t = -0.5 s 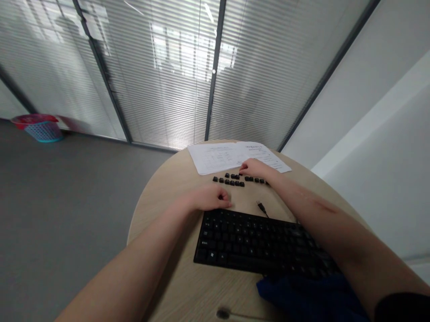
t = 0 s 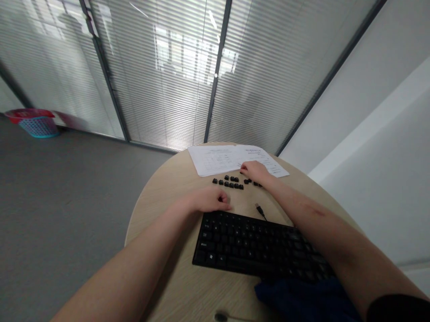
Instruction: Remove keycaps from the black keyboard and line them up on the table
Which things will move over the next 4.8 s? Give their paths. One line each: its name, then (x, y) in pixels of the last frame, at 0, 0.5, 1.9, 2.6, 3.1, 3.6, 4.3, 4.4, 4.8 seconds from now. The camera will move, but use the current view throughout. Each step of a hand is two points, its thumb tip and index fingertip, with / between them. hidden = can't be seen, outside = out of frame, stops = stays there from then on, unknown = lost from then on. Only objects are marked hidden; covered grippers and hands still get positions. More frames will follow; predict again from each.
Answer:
wire keycap puller with black handle: hidden hidden hidden hidden hidden hidden (286, 173) (287, 182) (266, 211)
right hand: (241, 171)/(242, 171) (242, 170)/(243, 170) (245, 178)/(240, 171) (251, 181)/(250, 181) (250, 181)/(251, 180) (251, 183)/(247, 177) (287, 159)/(273, 172) (289, 165)/(275, 180) (262, 213)/(262, 218)

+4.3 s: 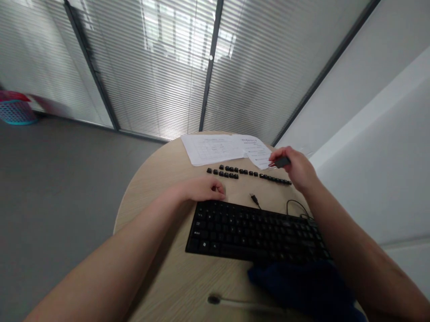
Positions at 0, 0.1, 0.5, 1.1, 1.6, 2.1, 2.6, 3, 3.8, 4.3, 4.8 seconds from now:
wire keycap puller with black handle: (281, 163) (282, 171) (259, 201) (259, 201) (259, 201) (258, 201) (254, 203) stops
right hand: (283, 148)/(268, 161) (285, 154)/(270, 169) (256, 203)/(256, 208) (251, 204)/(252, 213) (251, 202)/(253, 212) (250, 203)/(253, 212) (247, 204)/(251, 215) (247, 200)/(250, 212) (251, 192)/(250, 204) (251, 187)/(249, 201) (250, 187)/(250, 201)

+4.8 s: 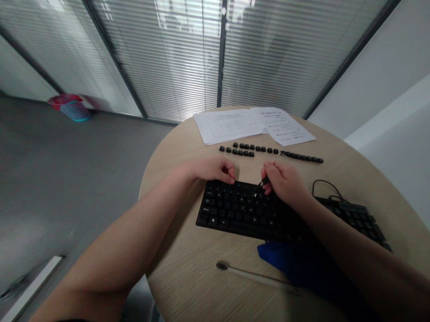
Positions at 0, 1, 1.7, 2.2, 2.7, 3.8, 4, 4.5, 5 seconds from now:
wire keycap puller with black handle: (267, 179) (269, 182) (269, 186) (266, 186) (270, 184) (280, 181) (283, 179) hidden hidden
black keycap: hidden hidden hidden hidden hidden (253, 174) (248, 169) (252, 168) (265, 164)
left hand: (233, 184)/(232, 184) (233, 184)/(232, 184) (234, 185)/(233, 185) (234, 184)/(234, 185) (234, 185)/(233, 185) (255, 185)/(254, 181) (250, 175)/(250, 170) (254, 176)/(260, 158) (245, 169)/(240, 172)
right hand: (262, 164)/(263, 179) (261, 172)/(264, 184) (256, 186)/(259, 197) (253, 184)/(264, 199) (259, 181)/(265, 196) (289, 182)/(273, 191) (298, 185)/(277, 191) (264, 174)/(252, 163) (266, 167)/(263, 164)

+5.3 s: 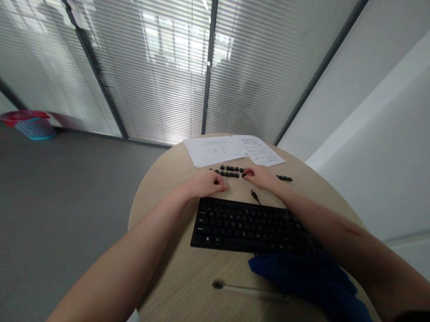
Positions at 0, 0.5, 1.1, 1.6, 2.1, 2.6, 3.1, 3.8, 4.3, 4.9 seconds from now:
wire keycap puller with black handle: hidden hidden (276, 184) (267, 197) (264, 198) (260, 199) (259, 199) (261, 199) (261, 200) (262, 203)
left hand: (226, 189)/(218, 193) (226, 187)/(215, 192) (228, 188)/(213, 190) (229, 189)/(214, 191) (231, 191)/(216, 194) (236, 201)/(226, 203) (235, 205)/(226, 205) (235, 207)/(226, 205) (236, 203)/(225, 204) (232, 205)/(232, 204)
right hand: (245, 178)/(243, 176) (243, 177)/(242, 172) (275, 169)/(262, 179) (257, 203)/(259, 206) (255, 201)/(258, 210) (253, 200)/(256, 209) (251, 200)/(255, 209) (255, 193)/(256, 204) (253, 196)/(257, 208) (257, 199)/(257, 209)

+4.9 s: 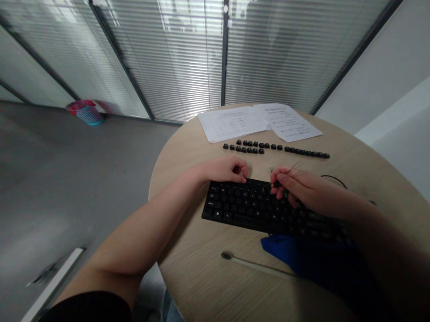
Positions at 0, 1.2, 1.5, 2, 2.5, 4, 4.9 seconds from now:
wire keycap puller with black handle: (279, 182) (282, 175) (278, 179) (279, 178) (300, 165) (283, 168) hidden
black keycap: hidden hidden hidden hidden (278, 171) (255, 158) (275, 148)
left hand: (244, 182)/(245, 181) (238, 175)/(237, 177) (240, 180)/(240, 179) (240, 180)/(240, 180) (241, 180)/(241, 180) (256, 164)/(255, 163) (239, 135)/(242, 139)
right hand: (273, 177)/(272, 188) (274, 175)/(275, 185) (270, 179)/(273, 188) (269, 180)/(270, 188) (311, 150)/(294, 166) (293, 175)/(276, 182) (275, 154)/(272, 150)

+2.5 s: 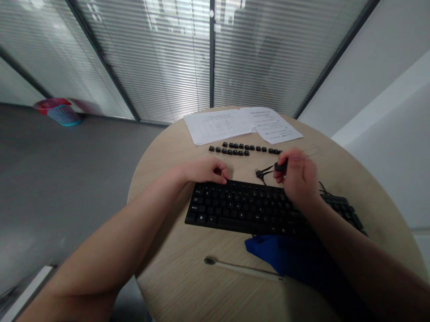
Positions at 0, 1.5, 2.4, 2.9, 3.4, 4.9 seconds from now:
wire keycap puller with black handle: (279, 167) (261, 171) hidden hidden hidden hidden
black keycap: (259, 174) (238, 162) (259, 151) (252, 153) stops
blue cloth: (300, 262) (300, 262) (300, 262) (300, 262) (300, 262) (328, 281)
left hand: (226, 184)/(226, 183) (239, 167)/(239, 166) (222, 139)/(226, 143) (212, 132)/(215, 135) (215, 136)/(218, 140) unknown
right hand: (288, 154)/(275, 169) (270, 178)/(256, 185) (259, 157)/(256, 153) (255, 156)/(251, 153) (266, 152)/(262, 148) outside/(362, 294)

